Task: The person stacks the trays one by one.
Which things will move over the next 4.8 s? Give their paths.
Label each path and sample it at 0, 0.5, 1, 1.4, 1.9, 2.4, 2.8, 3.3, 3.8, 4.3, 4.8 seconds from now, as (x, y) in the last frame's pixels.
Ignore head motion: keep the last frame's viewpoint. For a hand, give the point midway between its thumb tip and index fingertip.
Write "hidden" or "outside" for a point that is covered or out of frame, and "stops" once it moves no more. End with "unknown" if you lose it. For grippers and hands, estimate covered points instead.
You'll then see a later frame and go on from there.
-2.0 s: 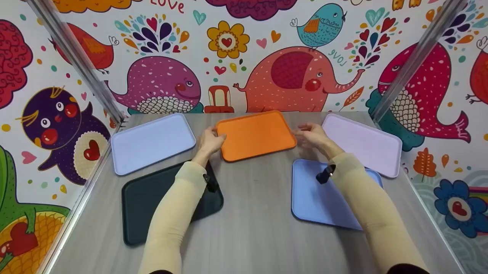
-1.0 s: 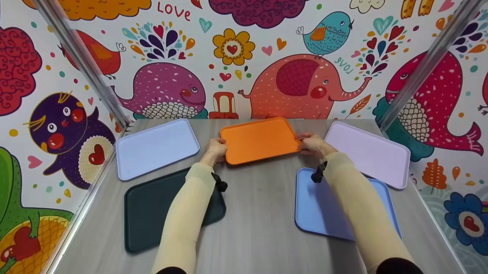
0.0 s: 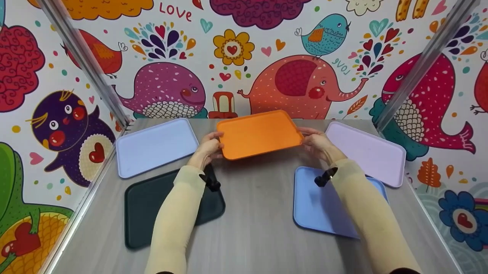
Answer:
orange tray: (260, 134) (264, 130) (265, 128) (264, 128) (265, 128) (265, 132) (262, 135) (258, 140) (258, 137) (257, 141) (257, 146)
left hand: (224, 143) (227, 140) (230, 140) (230, 141) (231, 144) (217, 136) (220, 128) (230, 131) (230, 135) (230, 145) (231, 151)
right hand: (299, 138) (305, 134) (291, 139) (282, 142) (282, 144) (289, 144) (294, 141) (292, 139) (289, 133) (283, 141) (282, 146)

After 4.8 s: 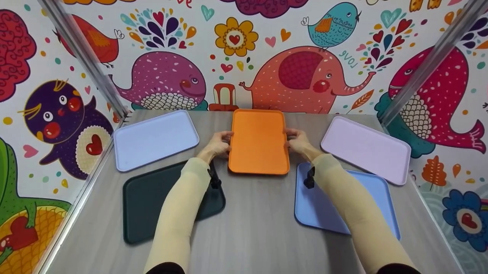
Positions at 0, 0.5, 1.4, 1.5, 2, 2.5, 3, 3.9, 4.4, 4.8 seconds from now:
left hand: (232, 145) (232, 146) (232, 146) (232, 146) (226, 147) (201, 156) (168, 170) (127, 197) (127, 197) (122, 194)
right hand: (284, 141) (283, 142) (284, 142) (283, 142) (272, 142) (251, 147) (232, 157) (212, 176) (214, 181) (215, 179)

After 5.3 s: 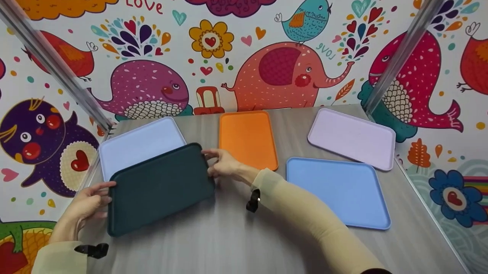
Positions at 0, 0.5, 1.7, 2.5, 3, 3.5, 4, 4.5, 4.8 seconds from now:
dark green tray: (161, 188) (167, 173) (175, 132) (181, 131) (182, 137) (183, 144) (193, 139) (209, 136) (219, 137)
left hand: (112, 195) (119, 177) (136, 158) (147, 158) (139, 143) (150, 139) (162, 138) (178, 137) (190, 138)
right hand: (204, 167) (211, 152) (207, 134) (212, 137) (215, 138) (218, 141) (226, 134) (238, 129) (249, 132)

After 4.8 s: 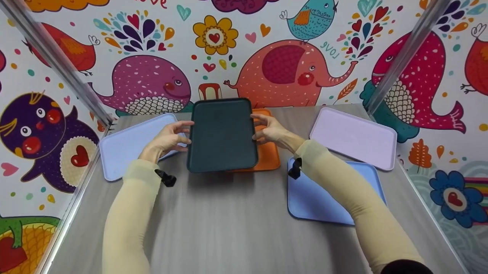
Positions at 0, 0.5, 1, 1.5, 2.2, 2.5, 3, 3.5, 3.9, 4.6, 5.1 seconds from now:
dark green tray: (222, 135) (238, 137) (248, 139) stops
left hand: (192, 135) (209, 138) (220, 141) (221, 141) (222, 142) (225, 139) (237, 139) (258, 147) (274, 158) (287, 175) (291, 183)
right hand: (252, 130) (266, 132) (274, 134) (275, 137) (274, 139) (275, 140) (282, 147) (301, 152) (325, 156) (370, 169) (373, 184)

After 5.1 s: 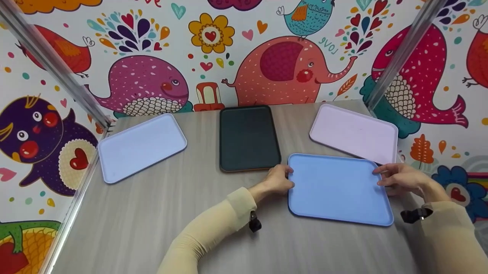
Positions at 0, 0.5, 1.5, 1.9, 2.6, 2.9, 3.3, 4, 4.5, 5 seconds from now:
medium blue tray: (339, 188) (340, 186) (332, 165) (327, 147) (312, 124) (310, 122) (311, 121) (306, 128) (296, 131) (283, 133)
left hand: (292, 181) (290, 181) (285, 156) (278, 147) (277, 136) (276, 136) (278, 139) (268, 123) (264, 128) (254, 136)
right hand: (374, 181) (376, 181) (370, 157) (374, 142) (346, 136) (336, 137) (338, 136) (341, 133) (330, 131) (314, 133)

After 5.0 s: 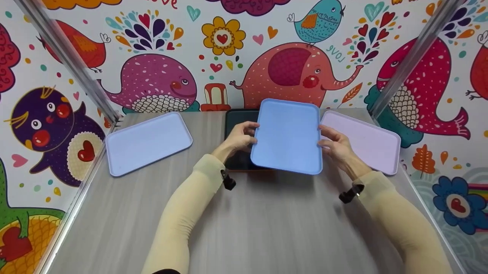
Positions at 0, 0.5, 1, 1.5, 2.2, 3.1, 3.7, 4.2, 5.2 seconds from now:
medium blue tray: (287, 135) (268, 135) (257, 135) (254, 136) stops
left hand: (259, 137) (239, 142) (228, 142) (225, 144) (226, 145) (188, 139) (140, 145) (107, 161) (109, 164)
right hand: (318, 137) (295, 136) (284, 136) (280, 136) (278, 137) (239, 127) (207, 130) (189, 137) (189, 141)

